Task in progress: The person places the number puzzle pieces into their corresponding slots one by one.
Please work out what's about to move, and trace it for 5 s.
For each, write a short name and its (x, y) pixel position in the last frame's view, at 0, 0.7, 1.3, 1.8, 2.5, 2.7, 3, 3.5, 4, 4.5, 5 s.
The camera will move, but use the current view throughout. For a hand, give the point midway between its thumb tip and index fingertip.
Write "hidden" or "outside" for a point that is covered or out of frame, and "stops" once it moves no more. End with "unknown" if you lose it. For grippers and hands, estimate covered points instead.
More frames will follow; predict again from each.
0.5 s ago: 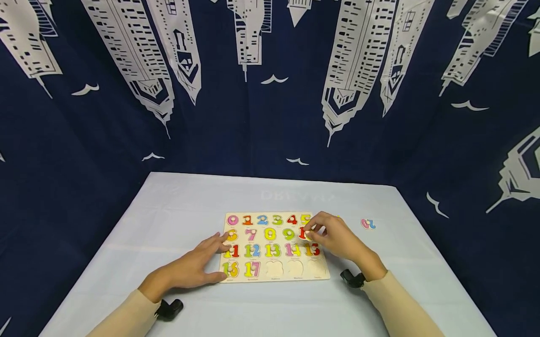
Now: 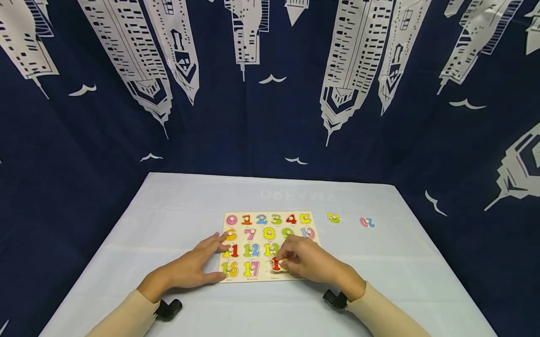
yellow and green number 19 puzzle piece: (333, 218) (333, 218) (333, 218) (334, 219) (331, 222) (329, 224) (323, 229) (300, 253) (293, 267) stops
right hand: (287, 263) (279, 267) (304, 237) (333, 218) (338, 223) (336, 223) (329, 229) (308, 253) (301, 268) (300, 268) (310, 255)

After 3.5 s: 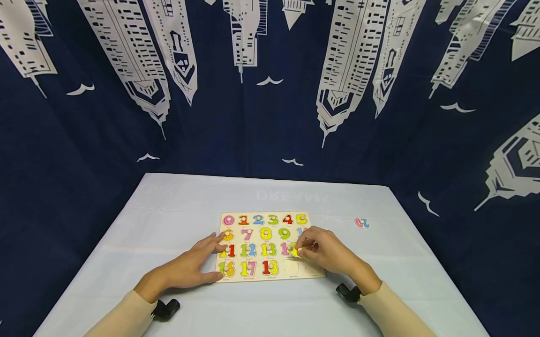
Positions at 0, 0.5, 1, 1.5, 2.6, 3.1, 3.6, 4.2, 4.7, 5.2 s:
yellow and green number 19 puzzle piece: (297, 252) (290, 266) stops
blue and pink number 20 puzzle piece: (362, 223) (362, 223) (362, 223) (362, 223) (361, 224) (357, 228) (350, 232) (346, 232) (324, 245) (312, 263)
right hand: (305, 252) (297, 267) (296, 267) (306, 254) (367, 224) (362, 229) (355, 232) (351, 233) (330, 247) (318, 263)

